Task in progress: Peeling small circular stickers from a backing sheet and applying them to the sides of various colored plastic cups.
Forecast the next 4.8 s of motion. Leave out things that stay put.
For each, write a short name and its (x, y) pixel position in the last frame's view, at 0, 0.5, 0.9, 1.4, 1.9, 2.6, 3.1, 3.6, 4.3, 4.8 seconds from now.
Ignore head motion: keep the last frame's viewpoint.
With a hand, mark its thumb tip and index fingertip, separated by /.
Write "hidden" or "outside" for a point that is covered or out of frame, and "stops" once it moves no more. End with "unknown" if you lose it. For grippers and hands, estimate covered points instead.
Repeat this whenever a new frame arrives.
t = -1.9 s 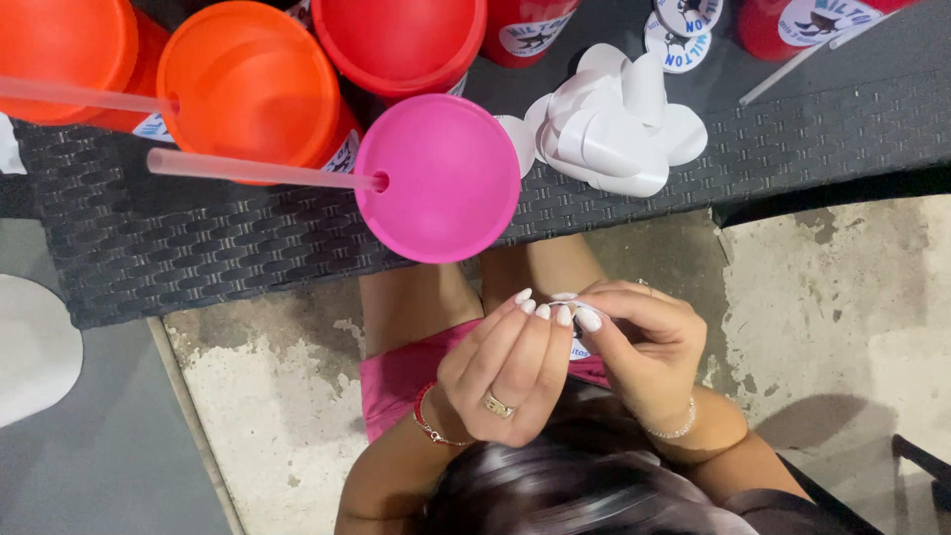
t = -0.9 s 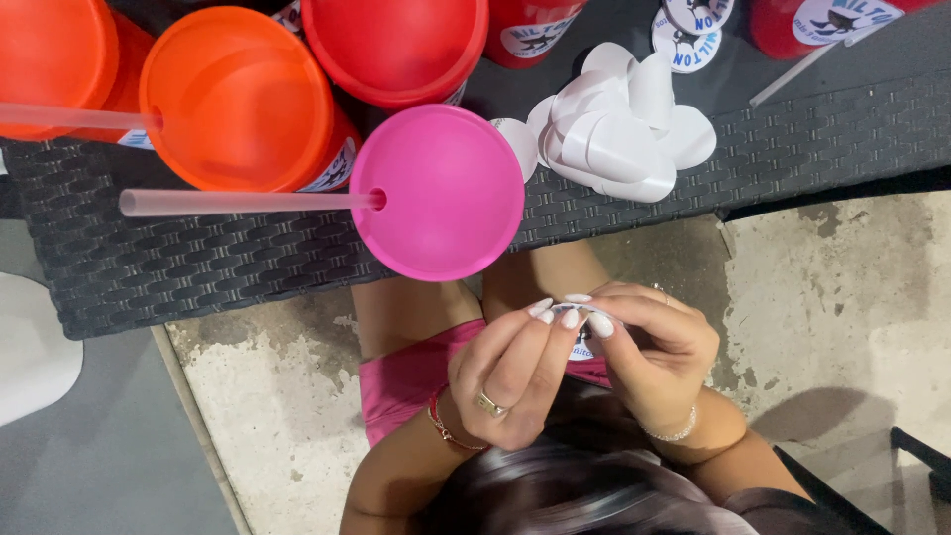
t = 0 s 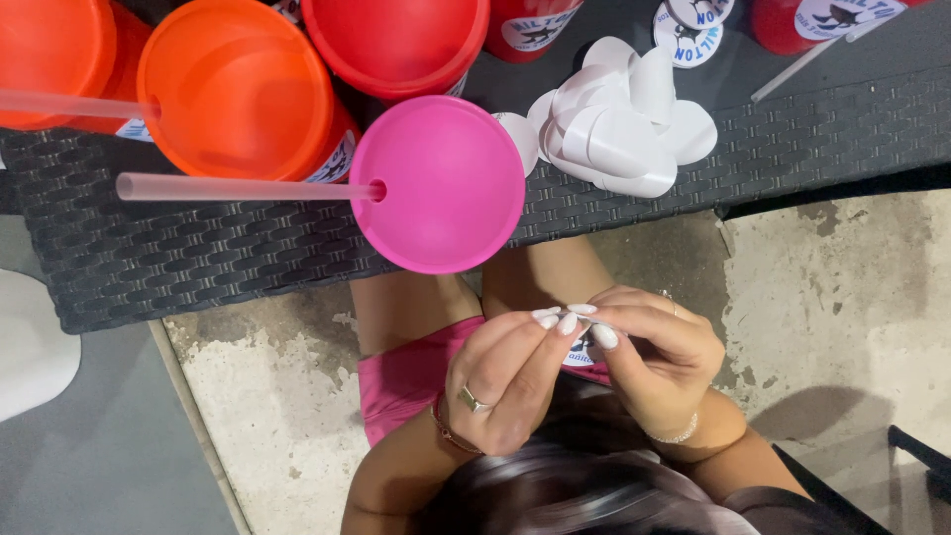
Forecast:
left hand: (563, 340)/(566, 323) (573, 339)/(566, 328) (564, 343)/(567, 325) (563, 345)/(568, 329) (557, 349)/(569, 325) (563, 342)/(567, 329) (554, 341)/(569, 325) (560, 345)/(567, 333) (557, 344)/(574, 326) (566, 329)/(546, 324)

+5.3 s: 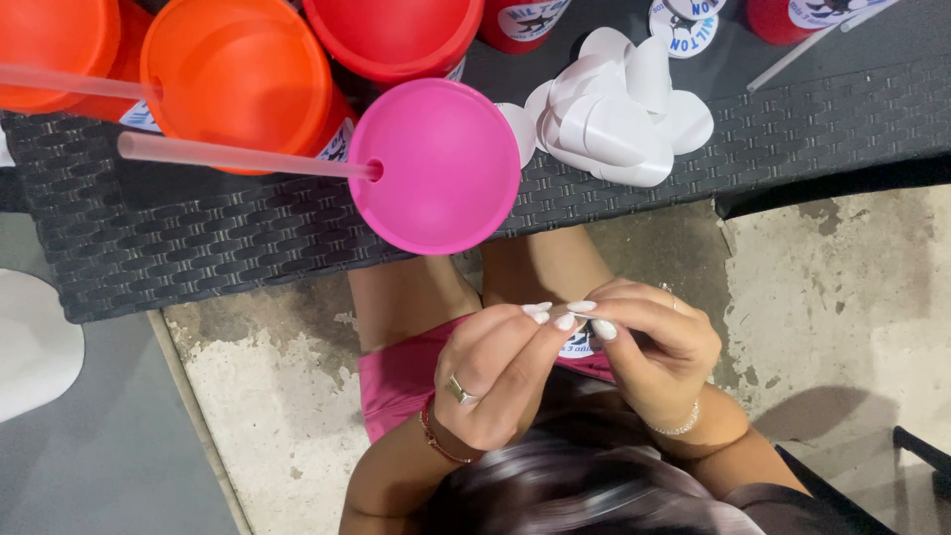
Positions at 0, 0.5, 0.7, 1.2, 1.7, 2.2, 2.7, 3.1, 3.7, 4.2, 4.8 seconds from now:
round Milton sticker: (576, 336) (576, 336) (574, 335) (569, 338) (565, 312) (616, 363) (658, 532) outside (578, 339) (612, 196) (674, 183)
left hand: (555, 333)/(562, 318) (550, 340)/(562, 316) (554, 335)/(566, 308) (549, 327)/(559, 308) (581, 329)/(573, 327) (588, 359)/(573, 358) outside outside (563, 385)/(595, 403) (602, 249)/(574, 201) (644, 132)/(659, 153)
right hand: (597, 318)/(583, 310) (597, 318)/(584, 310) (595, 317)/(582, 312) (590, 318)/(579, 313) (595, 303)/(587, 302) (612, 342)/(623, 333) (649, 485)/(654, 444) (672, 524)/(681, 471) (611, 335)/(631, 315) (634, 212)/(647, 199) (637, 190)/(644, 165)

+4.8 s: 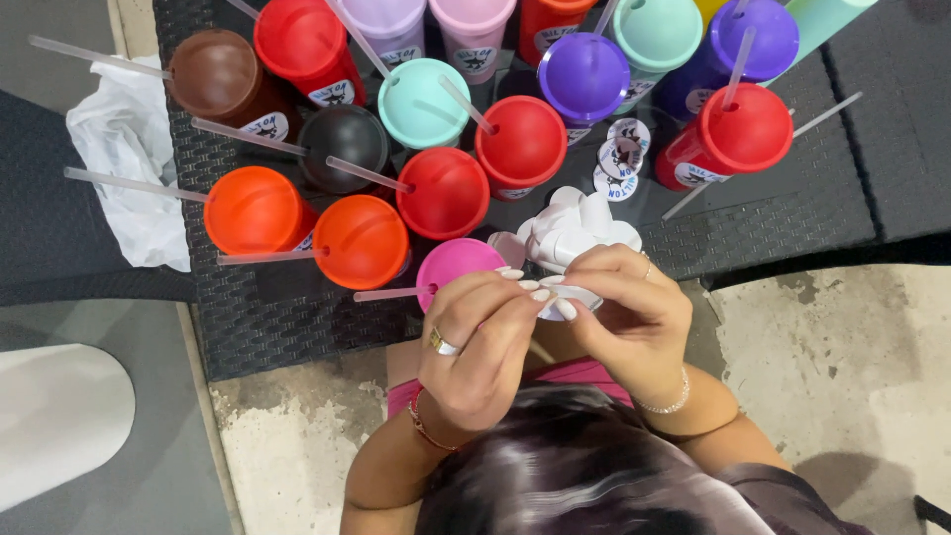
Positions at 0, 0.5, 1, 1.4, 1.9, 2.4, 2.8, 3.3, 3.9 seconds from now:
round Milton sticker: (565, 300) (555, 303) (538, 299) (549, 316) (550, 314) (553, 319) (556, 321) (558, 326) (557, 328)
left hand: (543, 287)/(545, 297) (531, 287)/(533, 293) (529, 288)/(528, 295) (535, 291)/(539, 311) (543, 296)/(550, 305) (541, 300)/(547, 308) (546, 295)/(550, 307) (550, 301)/(553, 323) (543, 323)/(543, 322)
right hand: (558, 299)/(562, 288) (554, 303)/(555, 292) (566, 298)/(556, 302) (562, 303)/(551, 297) (561, 303)/(551, 298) (564, 311)/(554, 303) (567, 312)/(554, 301) (570, 315)/(554, 306) (571, 321)/(555, 307)

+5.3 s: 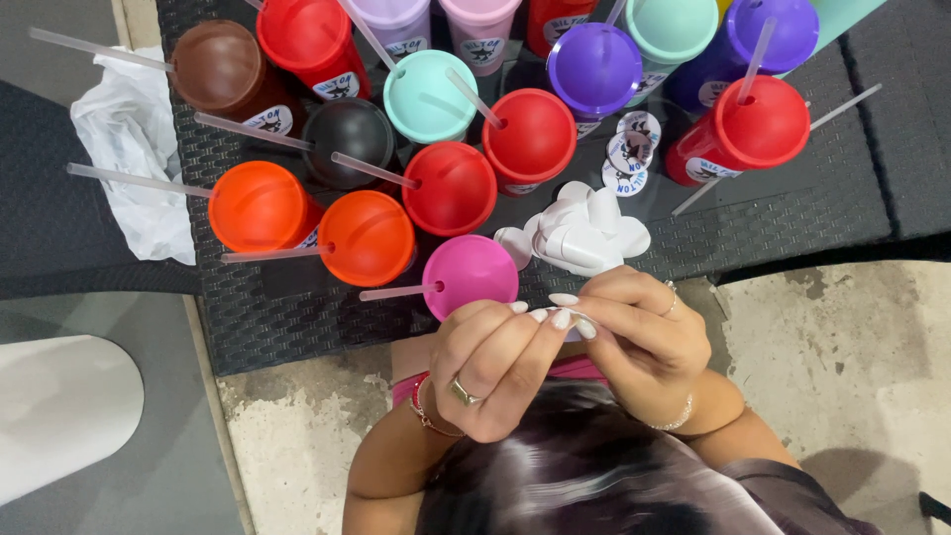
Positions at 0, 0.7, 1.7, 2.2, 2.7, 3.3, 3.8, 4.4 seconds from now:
pink cup with lid and straw: (470, 273) (470, 273) (470, 273) (470, 273) (470, 273) (474, 304) (480, 307) (490, 315)
round Milton sticker: (572, 324) (572, 319) (708, 249) (631, 297) (559, 382) (570, 361) (507, 344) (516, 351)
white round backing paper: hidden (562, 322) (623, 197) hidden hidden hidden hidden hidden
left hand: (558, 327)/(558, 314) (570, 318)/(569, 326) (625, 210)/(619, 201) (592, 320)/(548, 258) (536, 376)/(502, 379) (508, 349)/(452, 280) (454, 330)/(448, 265) (473, 337)/(451, 265)
right hand: (587, 319)/(570, 305) (578, 305)/(565, 303) (739, 260)/(743, 259) (668, 303)/(677, 276) (577, 380)/(585, 385) (585, 362)/(590, 365) (524, 342)/(531, 351) (518, 341)/(556, 334)

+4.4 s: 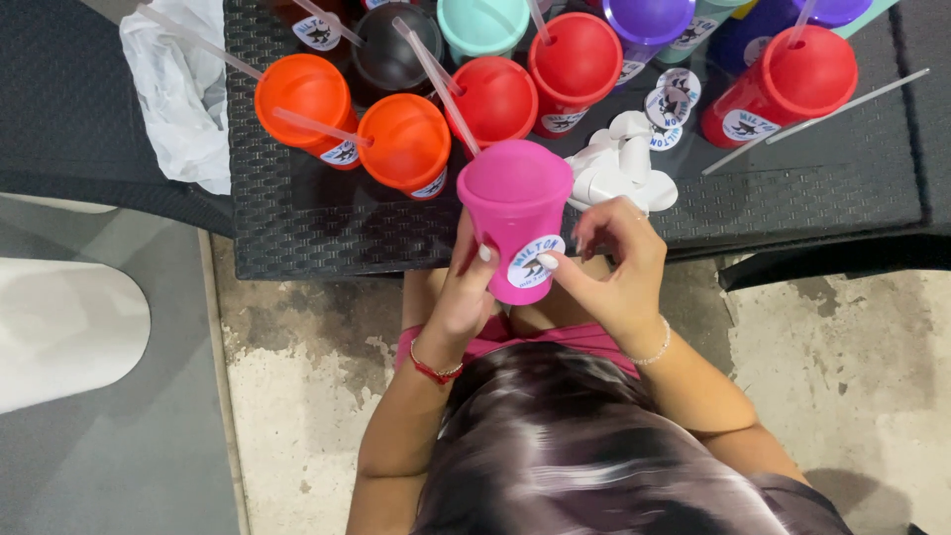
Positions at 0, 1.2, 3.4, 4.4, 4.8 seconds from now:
pink cup with lid and straw: (517, 218) (529, 231) outside outside outside
lavender cup with lid and straw: hidden hidden outside outside (541, 221)
round Milton sticker: (536, 262) (545, 275) outside outside outside
left hand: (496, 244)/(481, 180) (488, 253)/(481, 194) outside outside (554, 328)/(469, 210)
right hand: (540, 251)/(579, 248) (518, 299)/(552, 192) outside outside (517, 286)/(554, 142)

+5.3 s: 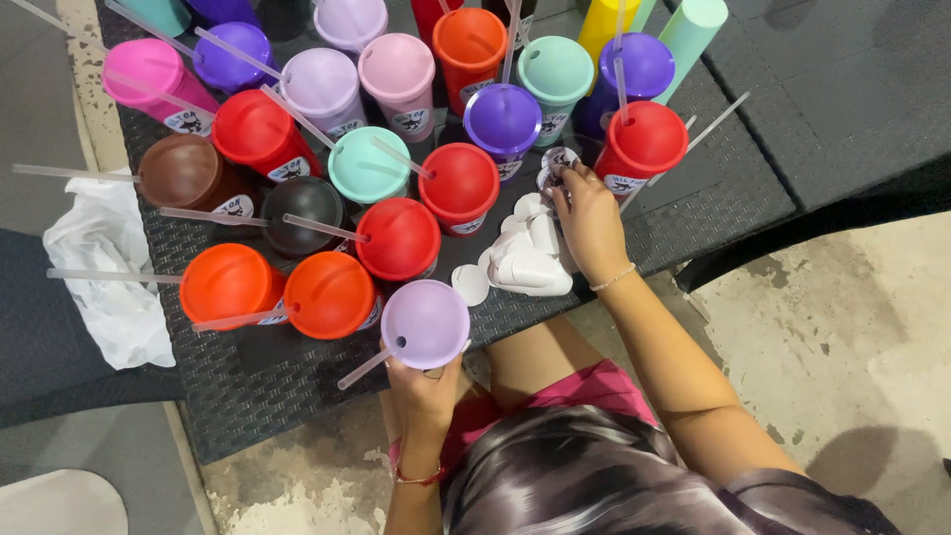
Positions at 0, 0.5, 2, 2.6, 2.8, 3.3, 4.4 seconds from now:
round Milton sticker: (554, 178) (556, 189) (543, 381) (539, 384) (546, 391) (552, 396) (559, 400)
left hand: (467, 332)/(393, 315) (458, 356)/(411, 337) (522, 372)/(524, 373) (517, 382)/(519, 390) (521, 387)/(524, 393) (532, 389)/(534, 393) (539, 399)/(543, 402)
right hand: (552, 188)/(557, 173) (554, 184)/(558, 189) (537, 380)/(537, 378) (534, 378)/(535, 377) (534, 381)/(528, 375) (546, 373)/(545, 383) (554, 381)/(549, 389)

